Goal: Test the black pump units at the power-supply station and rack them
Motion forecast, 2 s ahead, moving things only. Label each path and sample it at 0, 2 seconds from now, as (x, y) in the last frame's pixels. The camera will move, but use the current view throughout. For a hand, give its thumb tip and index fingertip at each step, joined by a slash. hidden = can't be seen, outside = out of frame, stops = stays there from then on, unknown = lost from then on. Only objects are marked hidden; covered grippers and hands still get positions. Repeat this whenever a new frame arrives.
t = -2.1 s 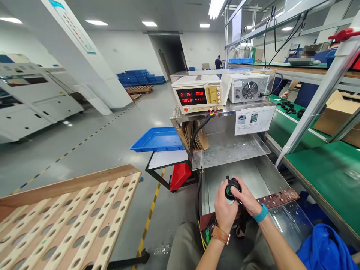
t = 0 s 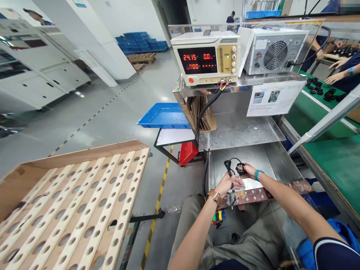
left hand: (238, 173)/(237, 176) (238, 165)/(236, 163)

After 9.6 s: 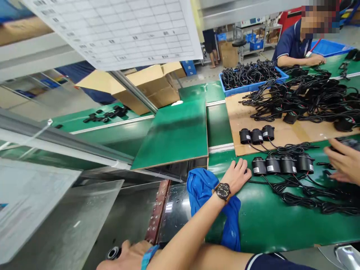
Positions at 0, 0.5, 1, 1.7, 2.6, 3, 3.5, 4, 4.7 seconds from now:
black pump unit with cable: (241, 169) (207, 201) outside outside outside outside outside outside outside
left hand: (245, 174)/(248, 170) (215, 203)/(205, 192) outside outside outside outside outside outside outside

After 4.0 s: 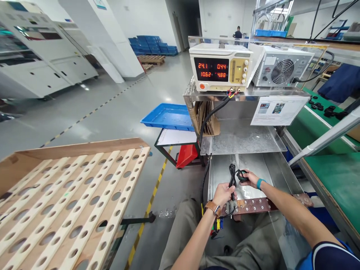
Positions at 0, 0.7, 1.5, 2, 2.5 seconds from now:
left hand: (238, 186)/(234, 191) (238, 185)/(234, 191) (238, 185)/(234, 190) (235, 179)/(234, 182) (249, 178)/(242, 164)

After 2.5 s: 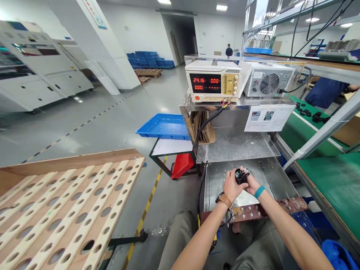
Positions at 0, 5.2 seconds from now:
left hand: (245, 184)/(237, 170) outside

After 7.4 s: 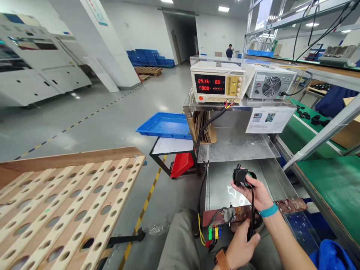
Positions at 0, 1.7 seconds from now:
black pump unit with cable: (242, 178) (236, 183)
left hand: (264, 238)/(261, 226) (238, 193)/(235, 190)
right hand: (246, 177)/(241, 172) (235, 183)/(235, 180)

